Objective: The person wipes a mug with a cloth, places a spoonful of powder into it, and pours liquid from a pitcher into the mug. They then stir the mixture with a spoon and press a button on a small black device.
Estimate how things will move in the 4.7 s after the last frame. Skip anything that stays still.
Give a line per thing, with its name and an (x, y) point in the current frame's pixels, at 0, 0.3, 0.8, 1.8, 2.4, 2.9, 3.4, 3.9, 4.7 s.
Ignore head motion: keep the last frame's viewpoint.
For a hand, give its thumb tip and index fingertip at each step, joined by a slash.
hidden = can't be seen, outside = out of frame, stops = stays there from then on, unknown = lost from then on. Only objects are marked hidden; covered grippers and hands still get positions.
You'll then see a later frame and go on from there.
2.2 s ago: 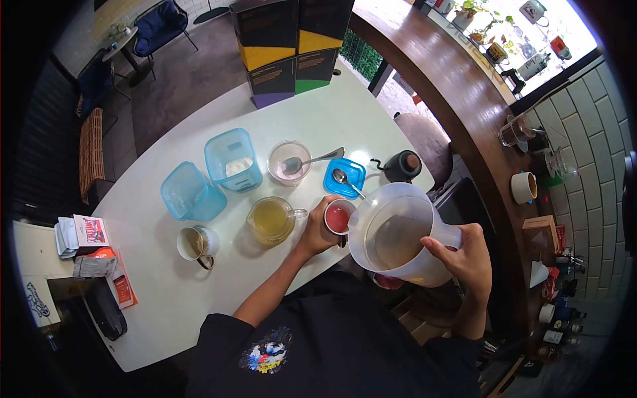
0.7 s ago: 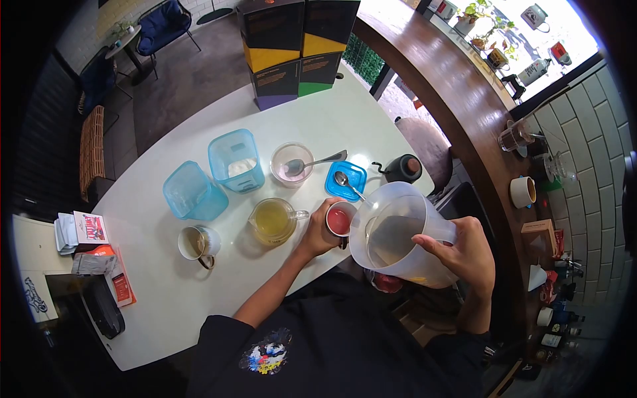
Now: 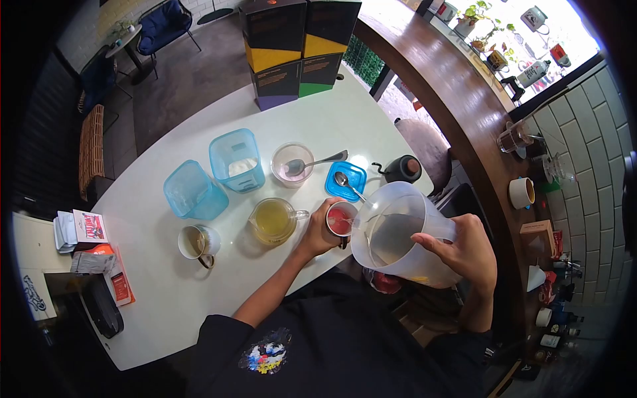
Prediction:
large translucent plastic pitcher: (405, 236) (405, 235) (404, 236) (406, 238) (406, 235) (469, 203) (458, 99) (377, 90) (375, 90)
right hand: (411, 240)/(437, 240) (412, 240)/(437, 239) (414, 241)/(436, 237) (415, 241)/(437, 239) (425, 242)/(440, 239) (540, 213)/(531, 212) (520, 116)/(509, 149) (423, 94)/(411, 110) (368, 209)/(371, 198)

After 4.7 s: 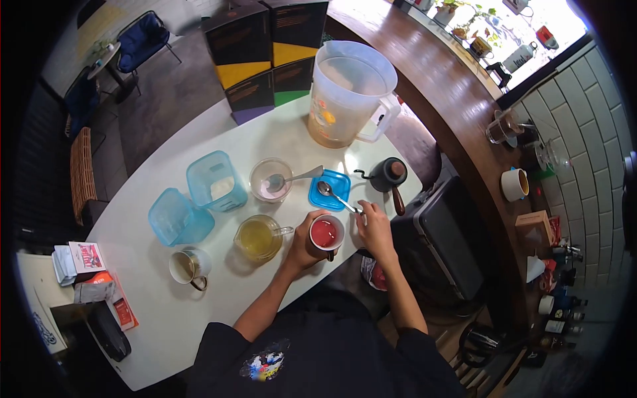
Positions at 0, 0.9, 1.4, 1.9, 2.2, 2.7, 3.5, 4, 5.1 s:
small metal spoon: (337, 198) (360, 213) (332, 224) (335, 232) (328, 228) (328, 224) (336, 231) (334, 231) (331, 232)
right hand: (355, 217)/(357, 204) (391, 215)/(385, 224) (339, 232)/(339, 228) (341, 243)/(338, 236) (332, 235)/(331, 231) (333, 234)/(331, 229) (340, 236)/(338, 230) unknown

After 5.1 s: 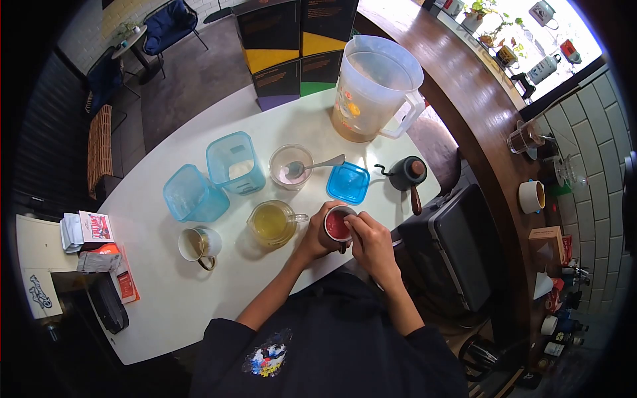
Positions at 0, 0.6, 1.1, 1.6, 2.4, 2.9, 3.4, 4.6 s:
small metal spoon: (346, 222) (346, 225) (346, 219) (345, 219) (348, 230) (344, 233) (342, 227) (374, 218)
right hand: (350, 225)/(348, 220) (350, 227)/(348, 222) (352, 223)/(350, 219) (351, 225)/(349, 220) (351, 232)/(349, 229) (349, 230)/(347, 226) (348, 229)/(345, 224) (395, 220)/(391, 217)

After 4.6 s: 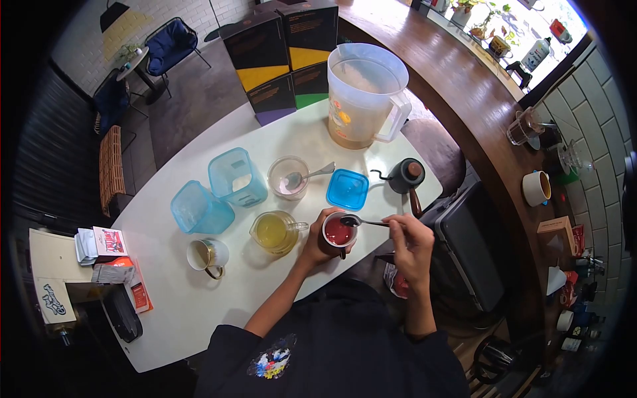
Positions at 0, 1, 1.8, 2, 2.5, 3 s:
small metal spoon: (365, 222) (359, 196) (353, 195) stops
right hand: (389, 223)/(385, 220) (375, 204)/(371, 201) (371, 211)/(382, 205) (403, 197)/(412, 184) (408, 198)/(421, 165) (419, 217)/(425, 176)

